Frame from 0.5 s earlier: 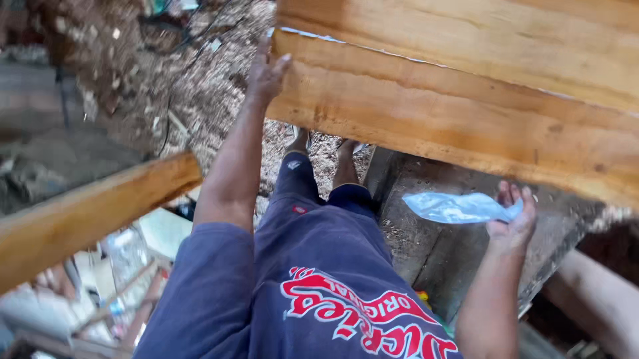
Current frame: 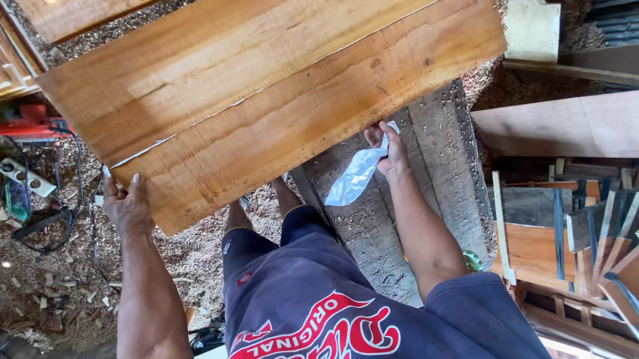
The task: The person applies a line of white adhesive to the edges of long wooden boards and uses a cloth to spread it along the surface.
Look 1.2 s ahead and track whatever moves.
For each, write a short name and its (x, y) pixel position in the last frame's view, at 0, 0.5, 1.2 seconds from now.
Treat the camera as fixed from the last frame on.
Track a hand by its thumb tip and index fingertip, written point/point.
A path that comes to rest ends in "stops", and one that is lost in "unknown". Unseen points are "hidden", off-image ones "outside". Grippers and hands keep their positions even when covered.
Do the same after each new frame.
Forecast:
left hand: (138, 178)/(118, 167) (142, 174)/(123, 166) (127, 189)/(99, 187)
right hand: (379, 125)/(380, 124) (383, 125)/(383, 120) (391, 134)/(389, 140)

